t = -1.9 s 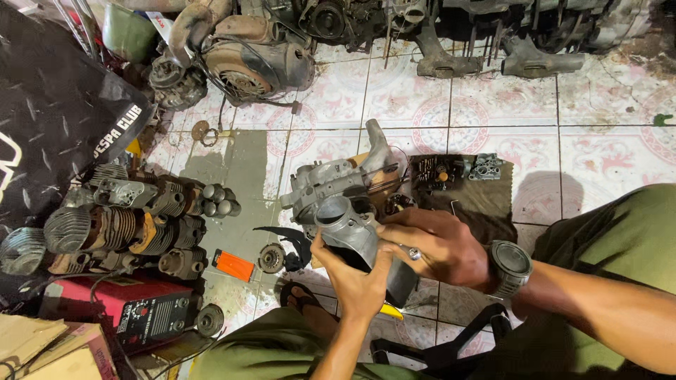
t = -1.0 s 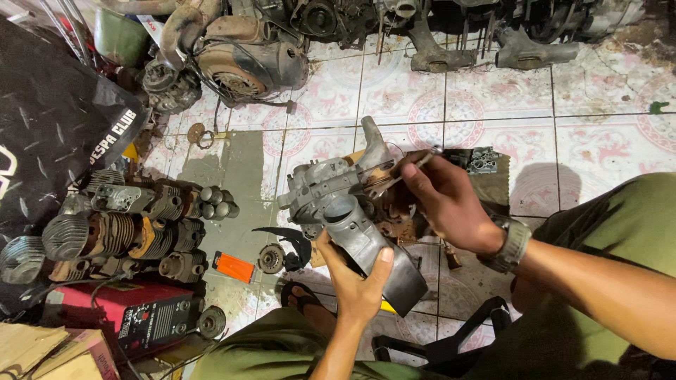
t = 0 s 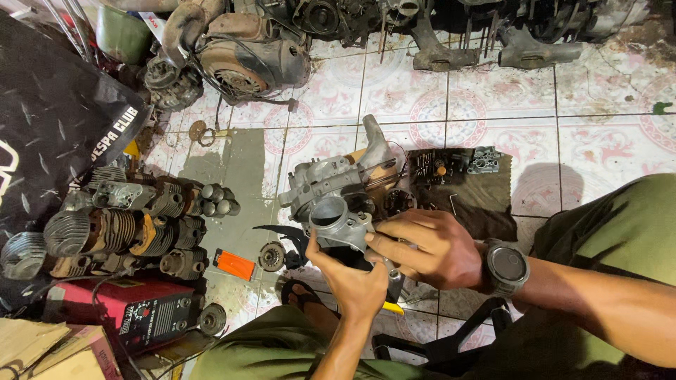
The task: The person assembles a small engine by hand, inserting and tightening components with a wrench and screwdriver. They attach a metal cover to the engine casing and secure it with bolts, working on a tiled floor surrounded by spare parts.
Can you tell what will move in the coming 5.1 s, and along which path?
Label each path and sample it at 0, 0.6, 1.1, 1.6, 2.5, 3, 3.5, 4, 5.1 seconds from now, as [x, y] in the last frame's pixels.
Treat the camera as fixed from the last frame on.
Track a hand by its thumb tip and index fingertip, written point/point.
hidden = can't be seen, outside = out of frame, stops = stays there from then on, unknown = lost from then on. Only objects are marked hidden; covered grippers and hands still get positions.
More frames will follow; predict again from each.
gray metal housing with round neck: [346, 235] [347, 233] [366, 244] [357, 239] [344, 235] [356, 240] [370, 244] [349, 239] [354, 242]
silver combination wrench: [381, 251] [377, 249] [392, 195] [406, 196] [378, 254] [398, 208] [395, 189] [390, 238] [400, 208]
left hand: [370, 260]/[321, 234] [376, 255]/[318, 234] [393, 259]/[340, 232] [381, 246]/[326, 231] [378, 252]/[317, 233] [382, 249]/[325, 232] [399, 263]/[343, 231] [384, 247]/[320, 233] [384, 251]/[323, 234]
right hand: [384, 273]/[370, 245] [368, 264]/[370, 241] [391, 197]/[390, 209] [395, 208]/[394, 203] [377, 272]/[367, 249] [390, 218]/[380, 210] [401, 191]/[385, 207] [390, 255]/[376, 228] [396, 219]/[384, 217]

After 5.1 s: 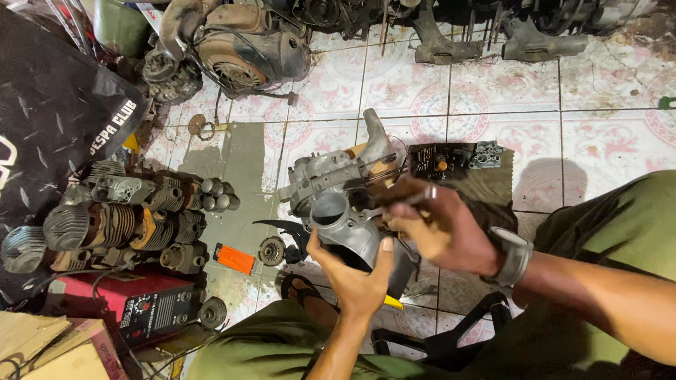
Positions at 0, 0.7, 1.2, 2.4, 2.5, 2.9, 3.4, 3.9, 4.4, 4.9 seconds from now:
gray metal housing with round neck: [354, 237] [357, 237] [344, 233] [357, 238] [363, 240] [354, 237] [344, 233] [344, 228] [344, 230] [367, 242]
silver combination wrench: [400, 204] [407, 172] [386, 242] [395, 192] [392, 189] [407, 171] [383, 240] [374, 258] [383, 239] [390, 190]
left hand: [384, 247]/[323, 230] [385, 246]/[326, 227] [378, 246]/[317, 228] [387, 251]/[328, 228] [393, 255]/[333, 228] [385, 246]/[324, 227] [376, 249]/[321, 226] [372, 247]/[316, 225] [379, 252]/[316, 228] [394, 256]/[334, 226]
right hand: [395, 215]/[384, 213] [408, 188]/[399, 181] [413, 274]/[381, 228] [395, 197]/[381, 197] [392, 193]/[372, 199] [405, 186]/[394, 180] [399, 263]/[374, 233] [378, 268]/[371, 257] [373, 244]/[367, 235] [390, 193]/[375, 189]

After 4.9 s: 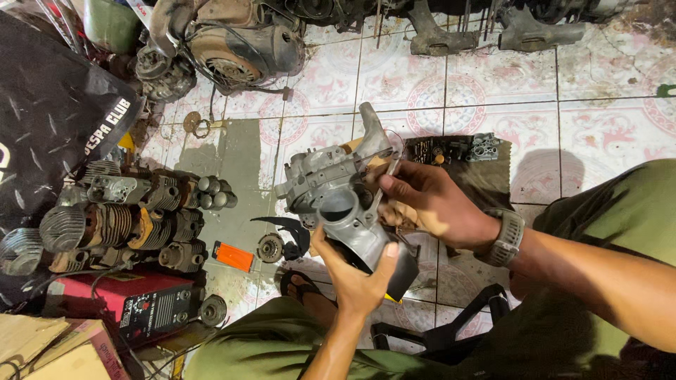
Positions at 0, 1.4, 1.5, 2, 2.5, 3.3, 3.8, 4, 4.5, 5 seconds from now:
gray metal housing with round neck: [362, 237] [340, 226] [340, 227] [365, 239] [341, 229] [339, 225] [345, 233] [337, 244] [341, 276] [323, 344]
silver combination wrench: [384, 185] [372, 243] [378, 239] [387, 184] [383, 232] [370, 241] [374, 229] [373, 234] [375, 275] [361, 362]
left hand: [390, 251]/[329, 222] [370, 241]/[308, 224] [379, 248]/[313, 225] [399, 252]/[335, 220] [381, 238]/[314, 223] [374, 248]/[317, 223] [376, 242]/[312, 225] [371, 252]/[304, 236] [383, 282]/[306, 274] [368, 349]/[284, 346]
right hand: [385, 188]/[369, 184] [383, 261]/[367, 249] [385, 248]/[371, 238] [388, 176]/[376, 191] [374, 239]/[361, 229] [369, 248]/[364, 241] [375, 239]/[363, 229] [374, 251]/[358, 238] [376, 287]/[361, 277] [361, 377]/[350, 366]

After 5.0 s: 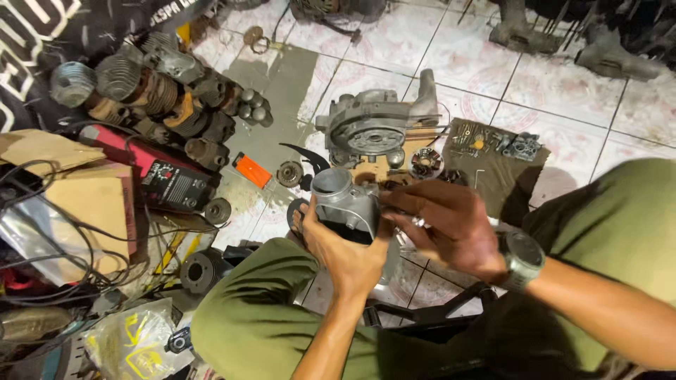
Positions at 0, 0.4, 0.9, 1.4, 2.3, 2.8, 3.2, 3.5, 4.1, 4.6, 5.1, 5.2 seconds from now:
gray metal housing with round neck: [351, 209] [326, 246] [281, 315] [265, 335] [261, 339] [274, 336] [280, 338] [285, 336] [287, 331] [291, 342] [296, 332] [297, 329]
silver combination wrench: [398, 211] [380, 284] [353, 321] [325, 311] [309, 279] [327, 273] [340, 275] [350, 272] [346, 281] [354, 280] [378, 271] [387, 265]
left hand: [391, 223]/[313, 201] [374, 261]/[284, 236] [349, 308]/[232, 307] [328, 342]/[220, 323] [313, 341]/[214, 340] [326, 339]/[238, 339] [334, 344]/[242, 338] [339, 343]/[245, 335] [340, 336]/[242, 339] [346, 363]/[245, 331] [354, 355]/[256, 324] [355, 347]/[258, 320]
right hand: [393, 223]/[387, 211] [360, 292]/[355, 281] [353, 329]/[340, 312] [325, 319]/[308, 298] [314, 286]/[292, 277] [330, 280]/[319, 269] [341, 283]/[331, 270] [353, 280]/[340, 271] [349, 286]/[334, 278] [356, 288]/[338, 276] [385, 273]/[365, 271] [393, 276]/[374, 260]

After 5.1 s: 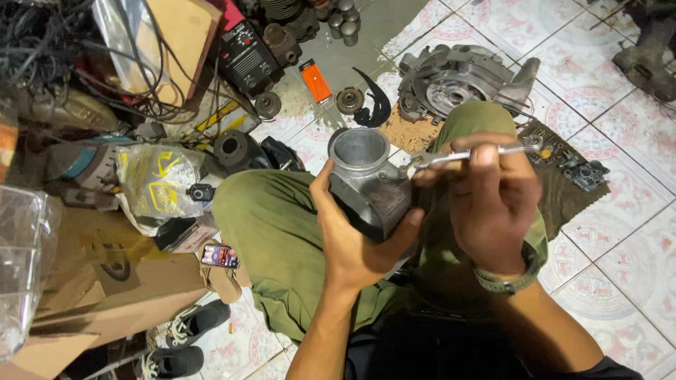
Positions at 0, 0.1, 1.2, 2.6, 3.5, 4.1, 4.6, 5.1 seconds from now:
gray metal housing with round neck: [370, 183] [371, 182] [389, 180] [435, 160] [457, 164] [456, 164] [459, 179] [447, 173]
silver combination wrench: [475, 154] [487, 152] [464, 143] [517, 171] [548, 175] [516, 176] [513, 169] [526, 174]
left hand: [415, 217]/[335, 166] [416, 214]/[337, 164] [438, 212]/[360, 154] [467, 192]/[410, 135] [475, 192]/[430, 136] [469, 186]/[434, 136] [478, 204]/[442, 152] [468, 194]/[429, 148]
right hand: [485, 154]/[460, 154] [497, 154]/[470, 151] [477, 140]/[450, 142] [503, 165]/[501, 156] [554, 176]/[548, 168] [509, 173]/[508, 167] [522, 165]/[511, 172] [515, 171]/[519, 164]

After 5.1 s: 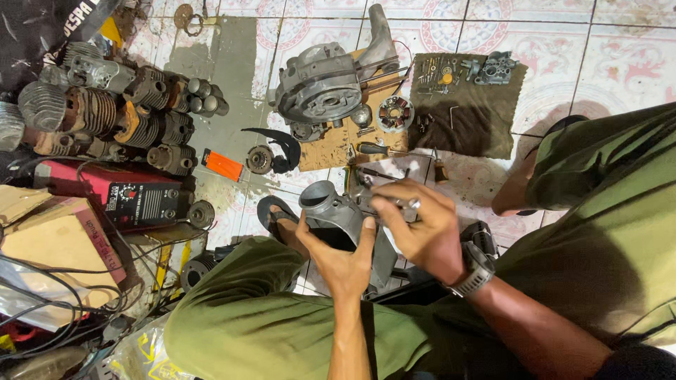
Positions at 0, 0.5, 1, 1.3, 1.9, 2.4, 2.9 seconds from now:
silver combination wrench: [387, 202] [367, 220] [379, 198] [383, 184] [382, 187] [368, 209] [370, 209]
right hand: [375, 206]/[372, 198] [358, 226]/[352, 217] [370, 206]/[367, 196] [387, 176]/[378, 188] [384, 195]/[375, 178] [365, 218]/[358, 206] [363, 215]/[356, 203]

